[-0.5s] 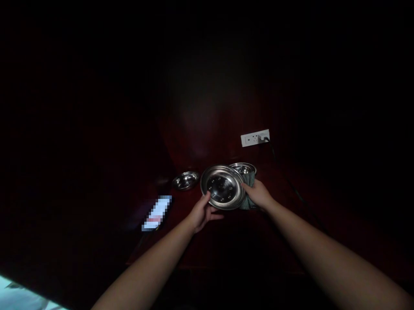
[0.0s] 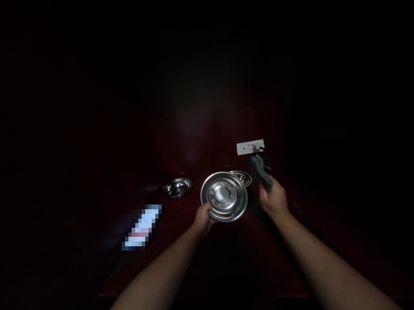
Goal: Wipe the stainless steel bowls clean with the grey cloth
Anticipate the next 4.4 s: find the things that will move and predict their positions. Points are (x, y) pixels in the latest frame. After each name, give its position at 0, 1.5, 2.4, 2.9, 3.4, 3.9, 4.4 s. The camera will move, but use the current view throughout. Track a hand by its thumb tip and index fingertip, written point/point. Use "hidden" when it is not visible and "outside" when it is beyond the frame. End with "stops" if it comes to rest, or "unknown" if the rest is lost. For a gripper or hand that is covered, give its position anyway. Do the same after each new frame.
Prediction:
stainless steel bowl: (224, 196) hidden (227, 195) (233, 205) (231, 206) (230, 203) (225, 196)
grey cloth: (262, 173) (228, 190) (224, 211) (230, 195) (231, 195) (231, 195) (226, 207)
right hand: (259, 183)/(255, 174) (235, 201)/(223, 188) (234, 224)/(213, 211) (235, 208)/(223, 195) (236, 209)/(227, 194) (240, 208)/(226, 195) (237, 214)/(225, 211)

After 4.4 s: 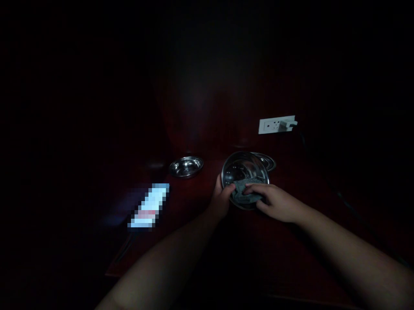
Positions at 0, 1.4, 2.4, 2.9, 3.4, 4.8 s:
stainless steel bowl: (245, 180) (243, 178) (243, 178) (239, 172) stops
right hand: (258, 201)/(244, 196) (248, 213)/(236, 195) (249, 215)/(244, 206) (250, 203)/(237, 193) (250, 207)/(235, 195) (247, 203)/(227, 188)

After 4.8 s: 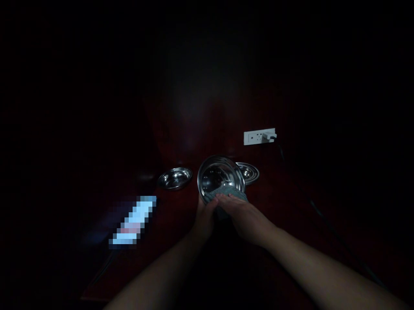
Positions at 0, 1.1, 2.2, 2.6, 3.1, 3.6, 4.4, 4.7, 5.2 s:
stainless steel bowl: (221, 183) (219, 184) (219, 185) (217, 188) (235, 203) (231, 209) (239, 216) (239, 217) (241, 214)
grey cloth: (226, 199) (220, 205) (222, 203) (222, 203) (223, 232) (226, 233) (240, 239) (239, 234) (236, 241)
left hand: (218, 197)/(213, 187) (205, 192)/(206, 186) (205, 191)/(204, 183) (205, 193)/(203, 185) (222, 215)/(225, 209) (220, 222)/(221, 219) (222, 224)/(225, 224) (224, 219)/(228, 218) (229, 221)/(224, 206)
right hand: (231, 215)/(212, 200) (220, 224)/(212, 205) (222, 219)/(216, 202) (221, 215)/(218, 203) (223, 245)/(216, 219) (223, 247)/(217, 228) (240, 252)/(235, 236) (245, 243)/(245, 241) (239, 247)/(238, 248)

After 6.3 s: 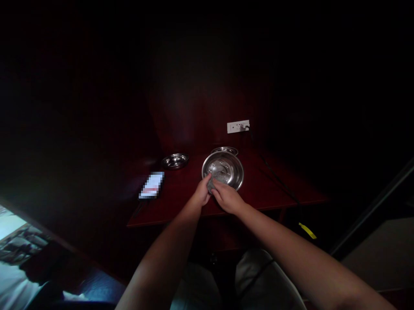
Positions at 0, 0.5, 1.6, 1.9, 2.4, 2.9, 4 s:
grey cloth: (213, 183) (216, 188) (218, 186) (218, 187) (218, 186) (222, 180) (220, 185)
right hand: (212, 191)/(208, 183) (221, 193)/(218, 190) (220, 190)/(219, 193) (220, 193)/(218, 193) (220, 193)/(215, 188) (222, 188)/(217, 179) (221, 189)/(217, 186)

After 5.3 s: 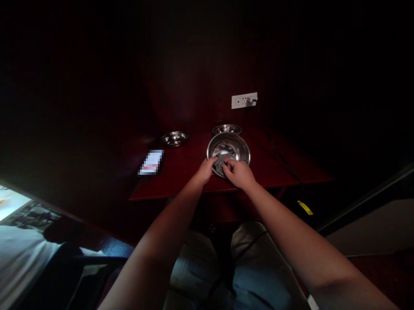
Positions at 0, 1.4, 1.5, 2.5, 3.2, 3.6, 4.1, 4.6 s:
grey cloth: (223, 164) (225, 152) (224, 154) (220, 172) (220, 172) (222, 171) stops
right hand: (222, 166)/(224, 170) (219, 166)/(218, 151) (218, 169)/(214, 157) (215, 180)/(219, 175) (225, 181)/(219, 175) (230, 181)/(219, 173) (225, 182)/(215, 171) (224, 178)/(217, 167)

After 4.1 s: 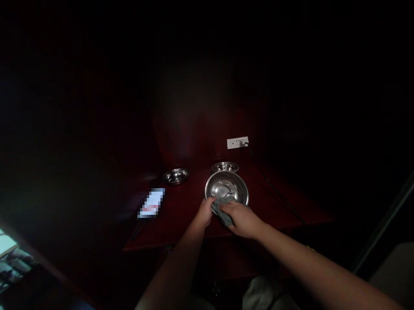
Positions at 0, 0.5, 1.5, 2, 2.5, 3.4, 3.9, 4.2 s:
grey cloth: (223, 210) (226, 210) (227, 194) (223, 205) (223, 207) (224, 204) stops
right hand: (229, 226)/(217, 212) (227, 221)/(219, 207) (226, 210)/(221, 195) (224, 217)/(216, 202) (225, 217)/(220, 204) (227, 212)/(226, 210) stops

